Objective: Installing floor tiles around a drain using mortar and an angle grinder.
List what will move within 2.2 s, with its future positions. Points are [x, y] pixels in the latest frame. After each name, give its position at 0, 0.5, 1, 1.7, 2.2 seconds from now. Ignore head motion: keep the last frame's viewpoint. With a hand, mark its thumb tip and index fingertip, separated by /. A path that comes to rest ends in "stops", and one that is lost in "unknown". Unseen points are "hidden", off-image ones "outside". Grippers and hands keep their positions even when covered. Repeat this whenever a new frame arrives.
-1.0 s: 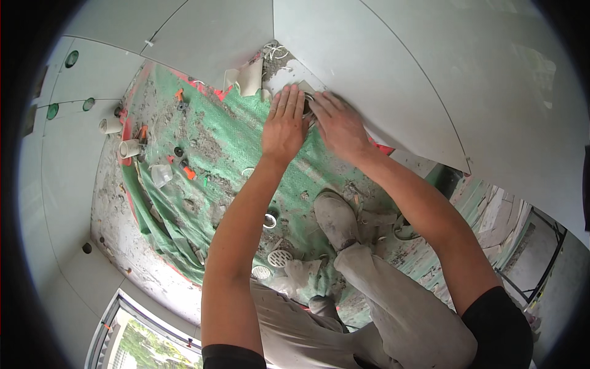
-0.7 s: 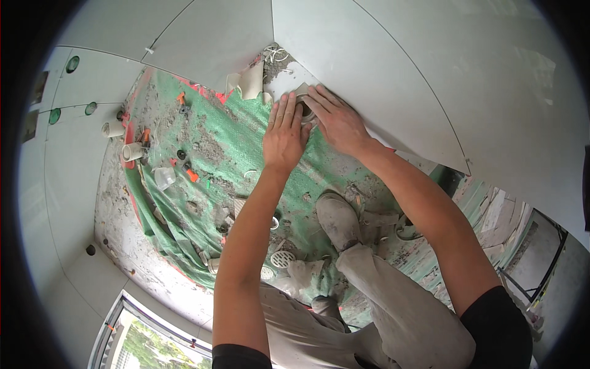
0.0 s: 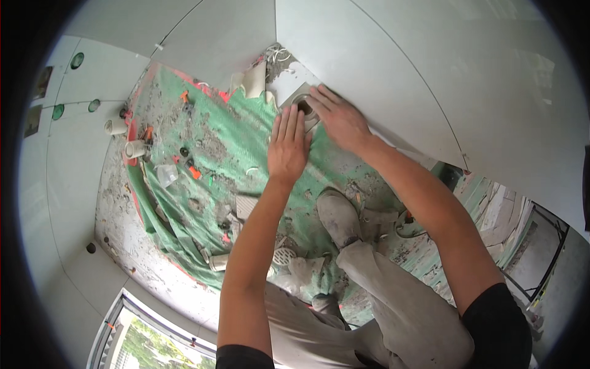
left hand: [309, 133]/[301, 111] [307, 143]/[299, 118] [316, 118]/[307, 114] [312, 116]/[307, 106] [320, 133]/[312, 114]
right hand: [324, 117]/[311, 98] [335, 140]/[329, 118] [333, 139]/[330, 116] [316, 112]/[306, 89] [328, 132]/[325, 106]

